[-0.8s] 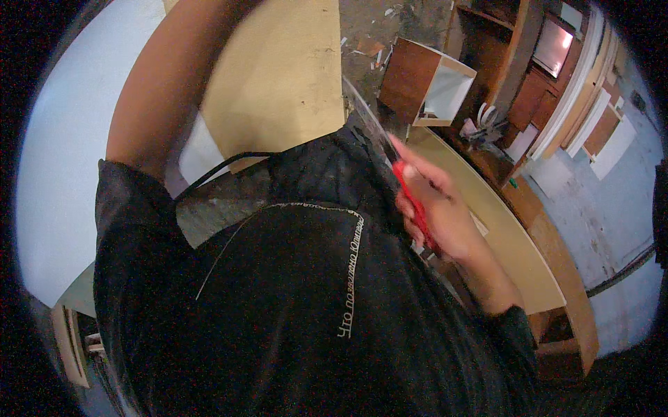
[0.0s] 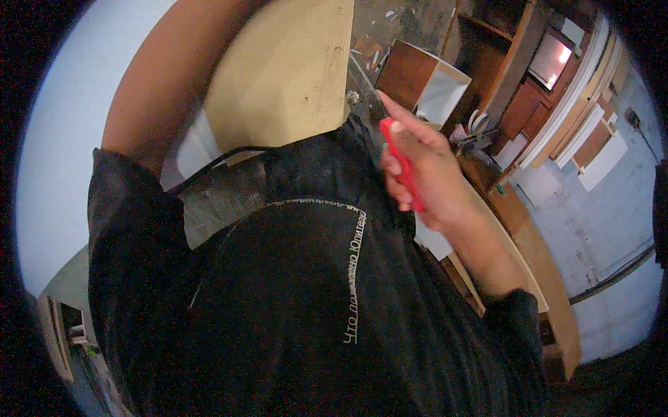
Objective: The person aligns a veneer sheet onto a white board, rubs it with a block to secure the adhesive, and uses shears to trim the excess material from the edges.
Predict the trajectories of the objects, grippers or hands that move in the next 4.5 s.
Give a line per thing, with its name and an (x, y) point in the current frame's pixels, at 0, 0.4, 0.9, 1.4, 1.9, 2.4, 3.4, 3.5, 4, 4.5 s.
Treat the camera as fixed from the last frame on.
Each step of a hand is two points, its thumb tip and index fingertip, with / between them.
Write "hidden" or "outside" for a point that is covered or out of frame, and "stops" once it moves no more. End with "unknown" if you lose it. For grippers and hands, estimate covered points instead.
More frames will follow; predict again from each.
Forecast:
red-handled metal file: (386, 123) (424, 101) (438, 94) (435, 80) outside outside (371, 118) (392, 159) (362, 131) (360, 119)
left hand: outside (372, 17)/(360, 1) outside outside outside outside outside outside outside outside
right hand: (380, 113)/(368, 96) (429, 105)/(416, 85) (451, 102)/(439, 80) (450, 88)/(435, 67) outside outside (378, 117)/(363, 103) (397, 155)/(378, 139) (368, 137)/(360, 114) (360, 123)/(353, 105)

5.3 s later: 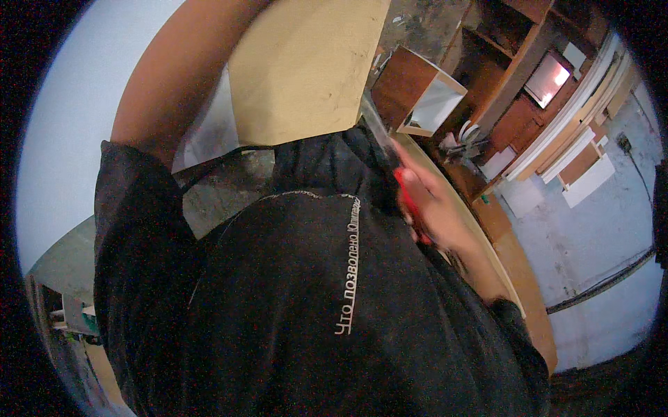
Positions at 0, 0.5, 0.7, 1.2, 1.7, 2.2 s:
red-handled metal file: (398, 169) (372, 133) (408, 176) (370, 148) (385, 171) (361, 142)
right hand: (402, 167)/(389, 147) (376, 132)/(365, 119) (419, 173)/(401, 157) (367, 145)/(356, 132) (393, 166)/(380, 153) (372, 141)/(359, 125)

